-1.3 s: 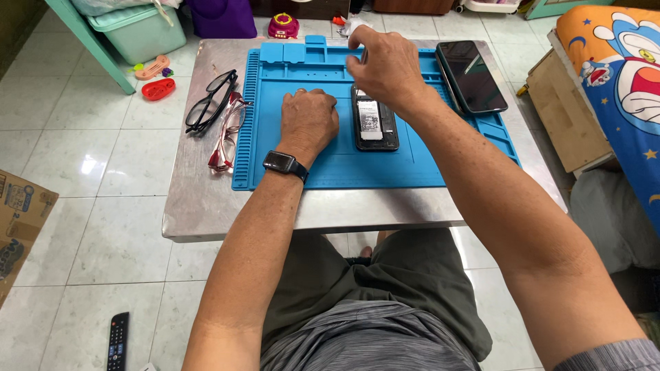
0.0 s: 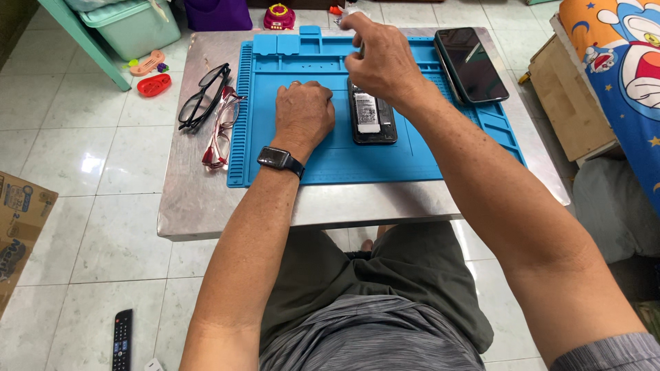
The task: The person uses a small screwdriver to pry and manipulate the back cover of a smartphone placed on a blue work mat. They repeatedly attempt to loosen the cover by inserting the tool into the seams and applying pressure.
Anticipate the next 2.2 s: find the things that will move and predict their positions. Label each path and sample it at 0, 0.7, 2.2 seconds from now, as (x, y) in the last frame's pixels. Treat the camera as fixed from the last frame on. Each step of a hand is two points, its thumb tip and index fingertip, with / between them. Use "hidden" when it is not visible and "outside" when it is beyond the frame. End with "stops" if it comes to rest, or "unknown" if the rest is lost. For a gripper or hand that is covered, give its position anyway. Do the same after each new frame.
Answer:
left hand: (325, 101)/(324, 110) (324, 101)/(324, 109) (316, 72)/(328, 62)
right hand: (356, 55)/(342, 27) (360, 42)/(353, 30) (371, 39)/(365, 21)

